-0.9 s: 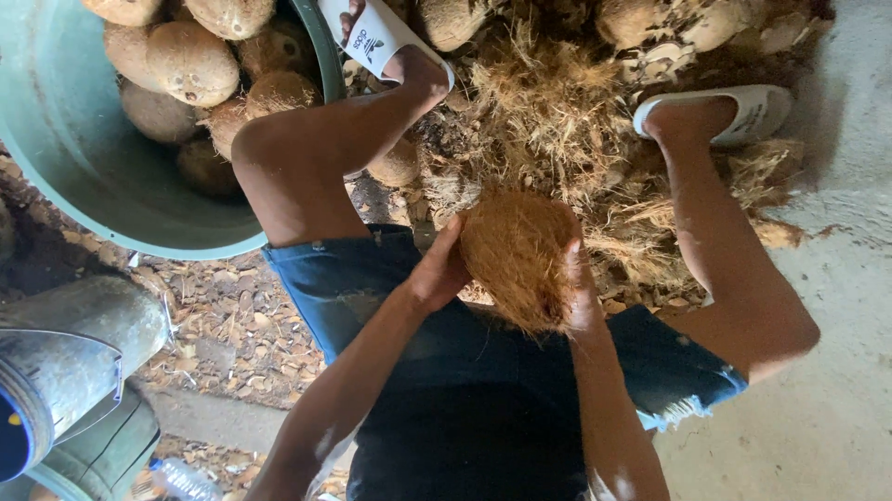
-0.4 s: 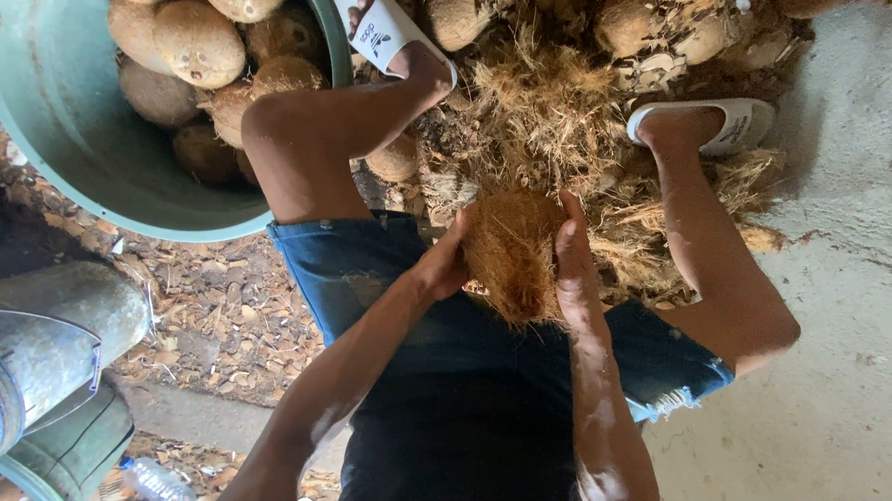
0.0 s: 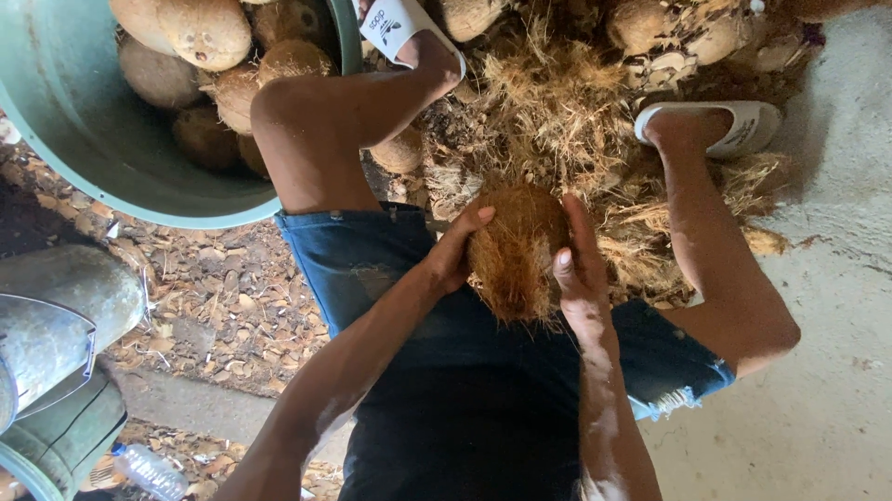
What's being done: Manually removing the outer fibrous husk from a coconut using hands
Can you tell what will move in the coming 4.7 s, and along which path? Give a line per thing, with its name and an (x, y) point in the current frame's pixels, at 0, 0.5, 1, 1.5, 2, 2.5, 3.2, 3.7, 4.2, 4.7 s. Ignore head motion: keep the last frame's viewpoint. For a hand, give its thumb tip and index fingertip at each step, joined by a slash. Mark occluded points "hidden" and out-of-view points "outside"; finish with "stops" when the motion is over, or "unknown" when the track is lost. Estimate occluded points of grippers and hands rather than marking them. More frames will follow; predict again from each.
brown fibrous coconut: (519, 250) (512, 252) (510, 248) (511, 248) (510, 249) (509, 247) (513, 242) (510, 233) (509, 231) (512, 223)
tuft of brown husk fibers: hidden hidden hidden hidden hidden hidden (580, 232) (641, 237) (689, 210) (666, 165)
left hand: (488, 210)/(496, 195) (493, 203)/(508, 192) (488, 203)/(506, 197) (487, 205)/(497, 196) (491, 199)/(502, 191) (484, 199)/(498, 192) (477, 198)/(488, 191) (478, 193)/(503, 188) (475, 190)/(490, 181) (481, 180)/(497, 176)
right hand: (566, 247)/(571, 195) (525, 265)/(518, 257) (544, 232)/(540, 239) (564, 228)/(555, 220) (520, 280)/(515, 250) (540, 239)/(531, 239) (608, 223)/(588, 222) (669, 238)/(657, 237) (715, 216)/(717, 191) (666, 157)/(695, 150)

